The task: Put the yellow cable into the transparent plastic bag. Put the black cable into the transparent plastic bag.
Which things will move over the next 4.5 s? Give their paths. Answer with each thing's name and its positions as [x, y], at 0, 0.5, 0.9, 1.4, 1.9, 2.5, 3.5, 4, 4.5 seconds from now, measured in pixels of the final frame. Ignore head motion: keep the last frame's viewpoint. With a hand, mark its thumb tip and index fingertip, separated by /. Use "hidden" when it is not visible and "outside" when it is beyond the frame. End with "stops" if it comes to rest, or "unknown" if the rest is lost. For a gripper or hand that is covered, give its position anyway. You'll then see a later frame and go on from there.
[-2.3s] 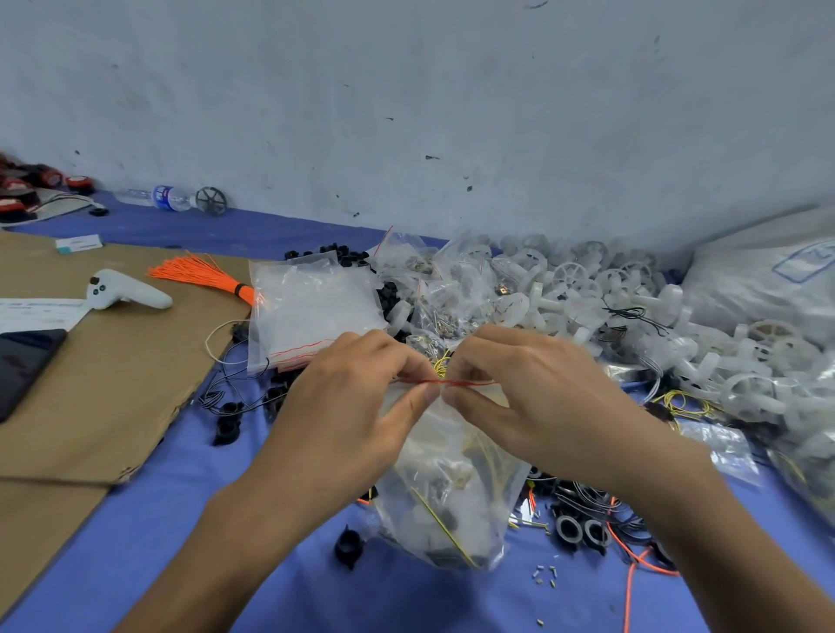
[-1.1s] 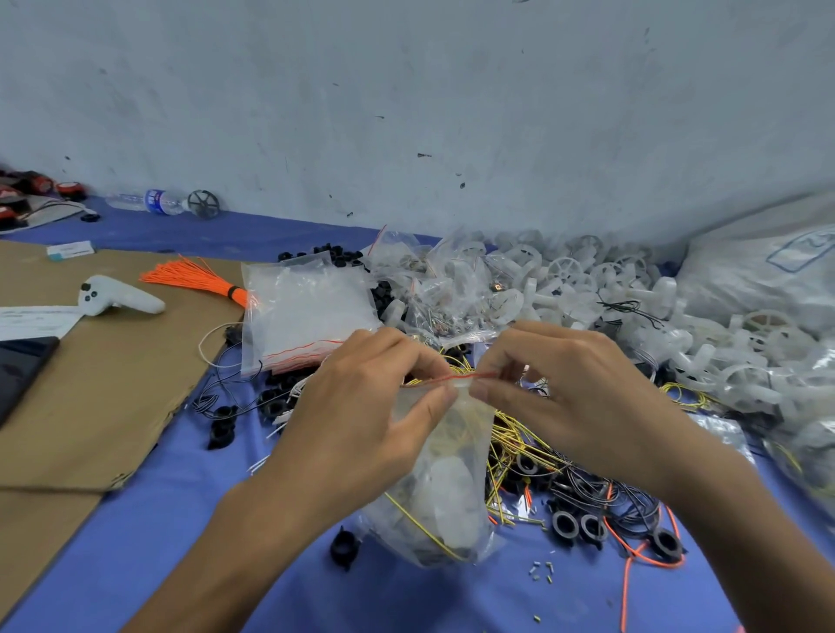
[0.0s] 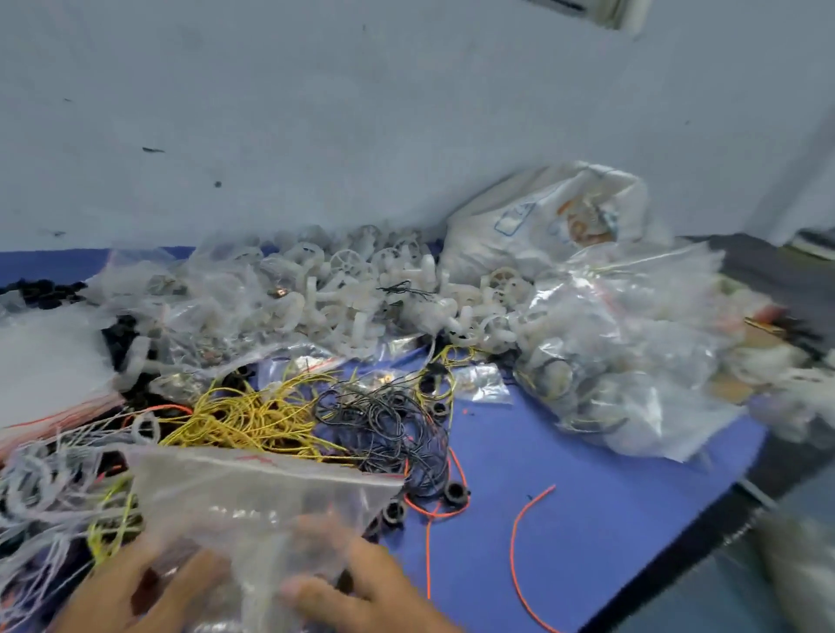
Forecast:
clear zip bag of parts: [254, 535] [531, 345] [648, 264] hidden hidden hidden hidden hidden hidden
clear zip bag with red strip: hidden hidden hidden outside outside outside [20, 396] [207, 434] [229, 434]

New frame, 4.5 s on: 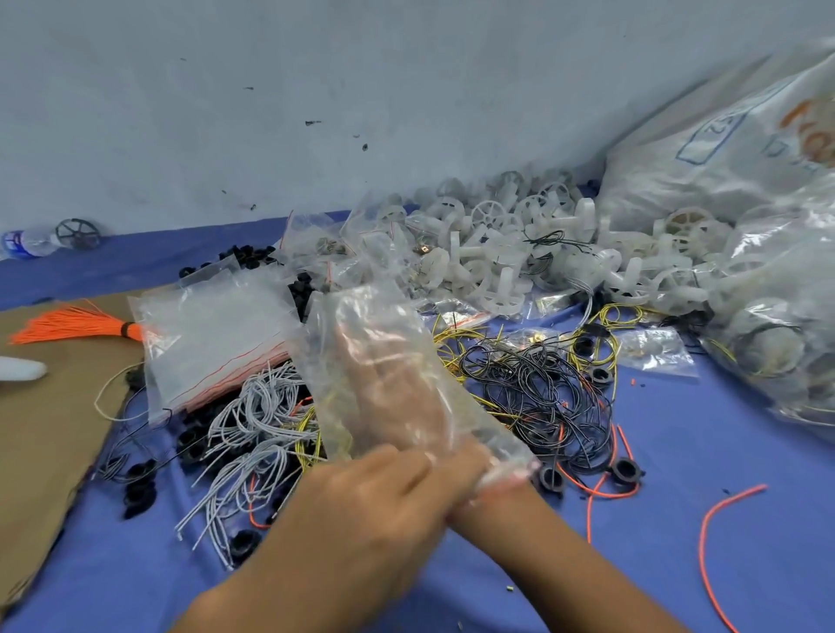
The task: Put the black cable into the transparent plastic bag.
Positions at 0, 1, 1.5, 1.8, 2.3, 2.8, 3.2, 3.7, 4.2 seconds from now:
clear zip bag with red strip: [398, 385] [371, 379] [385, 377] [353, 366] [357, 344] [357, 345] [352, 350] [395, 360] [407, 383]
coiled black cable: hidden [511, 375] [528, 354] [463, 357] [353, 362] [353, 365] [348, 370] [376, 374] hidden
coiled yellow cable: hidden hidden hidden hidden hidden [457, 374] [515, 342] [606, 295] [409, 385]
left hand: [426, 495]/[476, 448] [355, 357]/[365, 329] [377, 355]/[379, 356] [413, 398]/[417, 383] [317, 310]/[324, 299] [315, 311]/[323, 298] [308, 313]/[317, 301] [359, 326]/[368, 314] [390, 339]/[398, 328]
right hand: [463, 456]/[409, 409] [510, 332]/[508, 331] [555, 335]/[534, 330] [403, 409]/[380, 414] [457, 364]/[446, 366] [465, 374]/[469, 376] [571, 328]/[564, 334] [701, 317]/[707, 320] [428, 391]/[428, 390]

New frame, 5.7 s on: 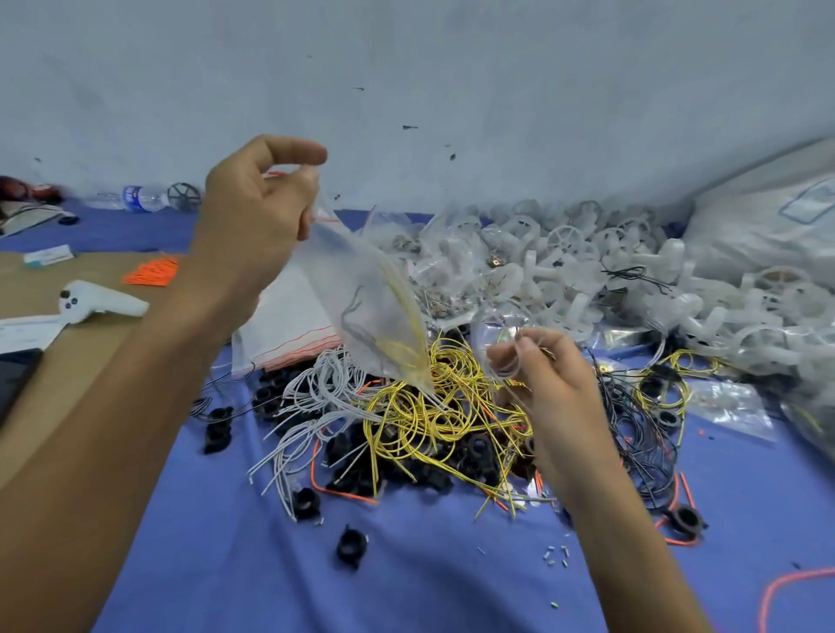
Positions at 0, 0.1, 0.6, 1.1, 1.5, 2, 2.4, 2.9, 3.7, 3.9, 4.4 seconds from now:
clear zip bag with red strip: [365, 300] [370, 316] [425, 319] [413, 232] [470, 373] [497, 389] [494, 390] [494, 397] [512, 392] [515, 385] [509, 376]
coiled black cable: [359, 320] [366, 336] [415, 357] [378, 299] hidden hidden hidden hidden hidden hidden hidden
coiled yellow cable: [404, 333] [391, 375] [409, 400] [390, 317] hidden hidden hidden hidden hidden hidden hidden
coiled white cable: [502, 342] [556, 337] [634, 405] [626, 435] [522, 478] [493, 420] [472, 377] [473, 381] hidden hidden hidden
black plastic ring: [626, 508] [626, 508] [626, 508] [626, 508] [626, 508] [626, 508] [616, 506] [669, 508] [501, 355] [504, 347] hidden
white plastic wheel part: hidden hidden hidden hidden hidden hidden hidden hidden hidden [581, 314] [549, 309]
left hand: [308, 166]/[323, 151] [341, 203]/[357, 184] [428, 268]/[433, 226] [401, 123]/[424, 122] [509, 396]/[496, 388] [499, 392]/[507, 364] [477, 336]/[483, 329] [478, 352]/[485, 349] [483, 357]/[498, 342] [489, 360]/[507, 345] [494, 363]/[510, 340]
right hand: [519, 343]/[510, 344] [572, 339]/[574, 333] [667, 408]/[636, 359] [652, 458]/[633, 391] [534, 491]/[518, 431] [452, 394]/[428, 401] [606, 493]/[608, 498] [622, 489]/[623, 507] [601, 339]/[594, 332] [587, 314]/[583, 307] [571, 314]/[558, 298]

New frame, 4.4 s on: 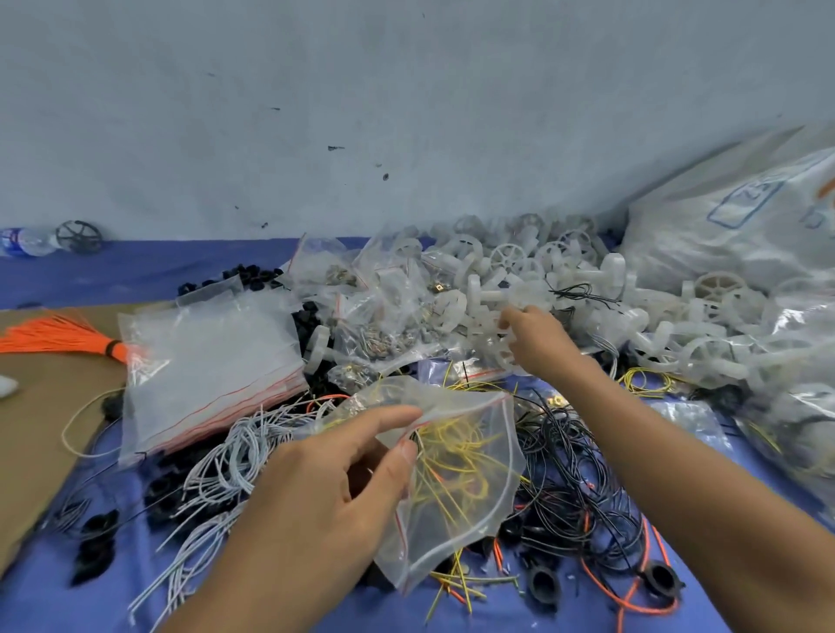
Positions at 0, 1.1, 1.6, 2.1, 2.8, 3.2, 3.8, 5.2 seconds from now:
clear zip bag with red strip: [437, 470] [444, 469] [435, 489] [423, 455] [377, 389] [291, 453] [308, 459] [299, 508]
coiled yellow cable: hidden hidden hidden hidden hidden [345, 537] [282, 553] [289, 586]
white plastic wheel part: [496, 337] [540, 546] [497, 504] [457, 476] [387, 410] [291, 513] [304, 513] [298, 554]
small packet of metal hardware: hidden hidden hidden hidden hidden [391, 353] [403, 333] hidden
left hand: [417, 455]/[436, 419] [412, 406]/[414, 415] [426, 433]/[431, 423] [405, 377]/[414, 384] [337, 300]/[344, 304] [233, 293]/[238, 314] [239, 312]/[249, 320] [315, 326]/[320, 344]
right hand: [519, 341]/[504, 324] [543, 538]/[526, 540] [473, 502]/[468, 497] [470, 444]/[455, 421] [463, 356]/[422, 331] [465, 269]/[448, 273] [430, 321]/[415, 306] [294, 466]/[312, 493]

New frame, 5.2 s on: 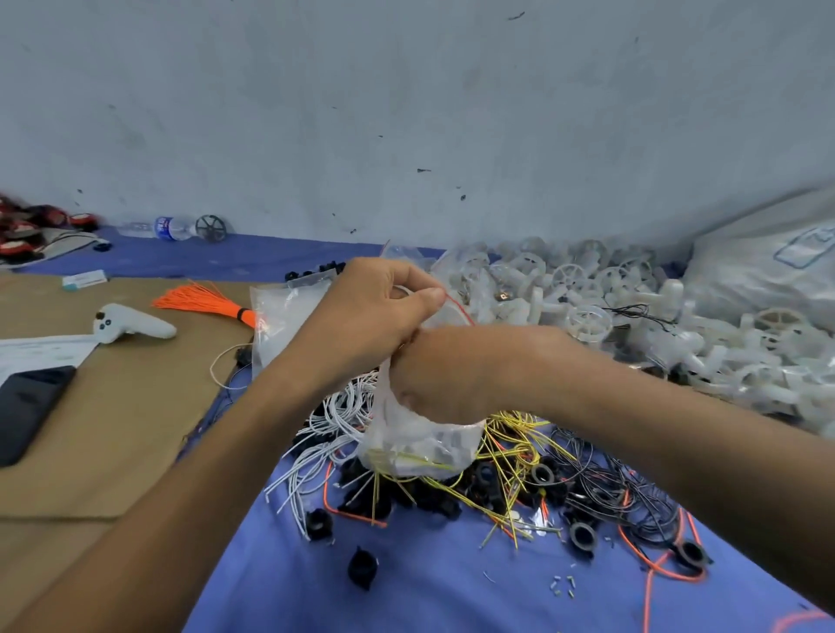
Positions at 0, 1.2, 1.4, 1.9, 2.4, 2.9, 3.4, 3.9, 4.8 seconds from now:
clear zip bag with red strip: [420, 411] [445, 405] [455, 486] [461, 494] [465, 522] [462, 512] [456, 516] [456, 521] [456, 531]
coiled yellow cable: [411, 459] [423, 462] [443, 535] [452, 552] [453, 562] [451, 558] [449, 553] [452, 552] [455, 557]
white plastic wheel part: [417, 441] [430, 462] [453, 540] [459, 537] [462, 536] [461, 532] [459, 535] [460, 533] [464, 542]
left hand: [443, 291]/[446, 303] [380, 312]/[376, 311] [398, 381]/[396, 385] [388, 400]/[371, 365] [407, 413]/[385, 382] [397, 413]/[386, 387] [429, 423]/[429, 414] [434, 425]/[435, 422] [477, 428]/[471, 425]
right hand: [413, 388]/[430, 402] [550, 344]/[559, 353] [532, 397]/[550, 415] [524, 405]/[526, 388] [411, 416]/[427, 418] [441, 412]/[450, 415] [446, 421]/[457, 419] [472, 423]/[478, 421] [493, 424]/[492, 423]

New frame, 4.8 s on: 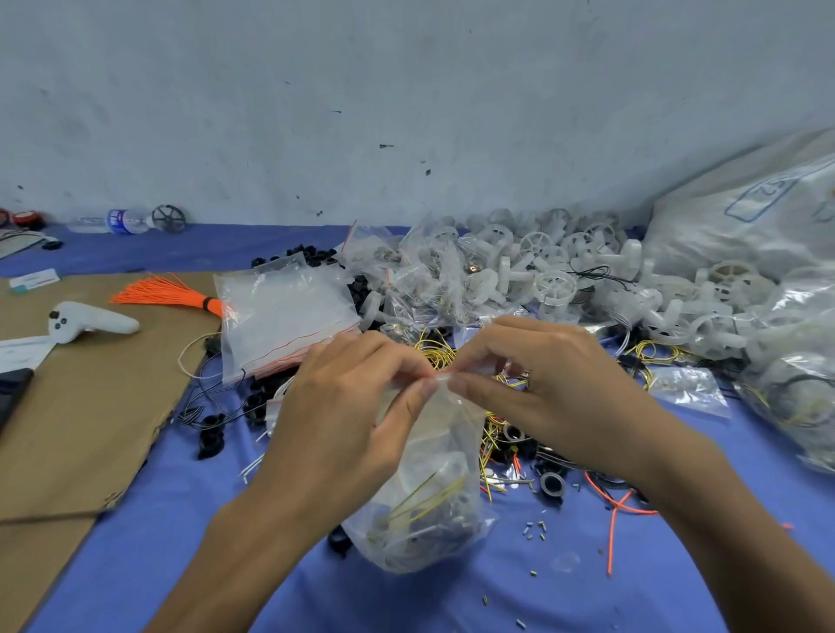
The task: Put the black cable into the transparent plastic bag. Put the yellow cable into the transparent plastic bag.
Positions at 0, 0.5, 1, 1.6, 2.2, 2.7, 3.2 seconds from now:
left hand: [435, 383]/[431, 382] [441, 381]/[437, 377] [360, 394]/[356, 399] unknown
right hand: [451, 378]/[451, 378] [465, 382]/[473, 383] [500, 375]/[504, 383] unknown

